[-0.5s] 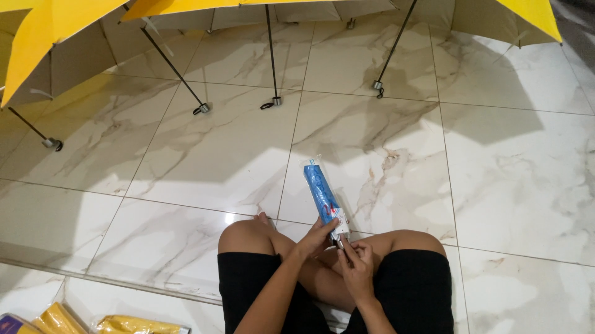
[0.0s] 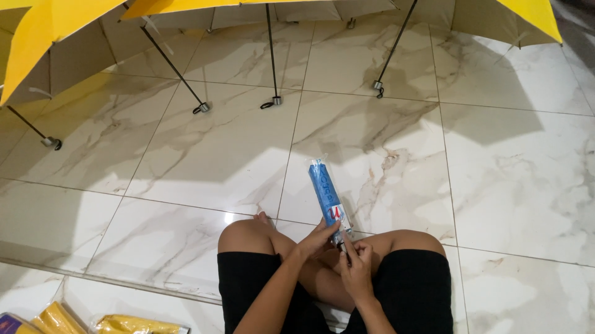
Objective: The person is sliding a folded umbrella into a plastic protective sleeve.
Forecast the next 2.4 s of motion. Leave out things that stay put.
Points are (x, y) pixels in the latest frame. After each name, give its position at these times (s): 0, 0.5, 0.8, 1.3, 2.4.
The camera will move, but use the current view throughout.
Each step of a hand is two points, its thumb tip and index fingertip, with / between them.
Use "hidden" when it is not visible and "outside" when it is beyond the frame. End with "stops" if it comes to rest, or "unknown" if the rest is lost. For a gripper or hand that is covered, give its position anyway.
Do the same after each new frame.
folded blue umbrella in clear plastic sleeve: (328, 200) (336, 207) (338, 207) (328, 205) (350, 217)
left hand: (339, 220)/(341, 212) (347, 229)/(348, 217) (347, 230)/(348, 215) (337, 216)/(340, 213) (354, 249)/(352, 229)
right hand: (343, 252)/(344, 233) (346, 259)/(346, 233) (344, 260)/(345, 234) (339, 253)/(349, 233) (355, 250)/(356, 236)

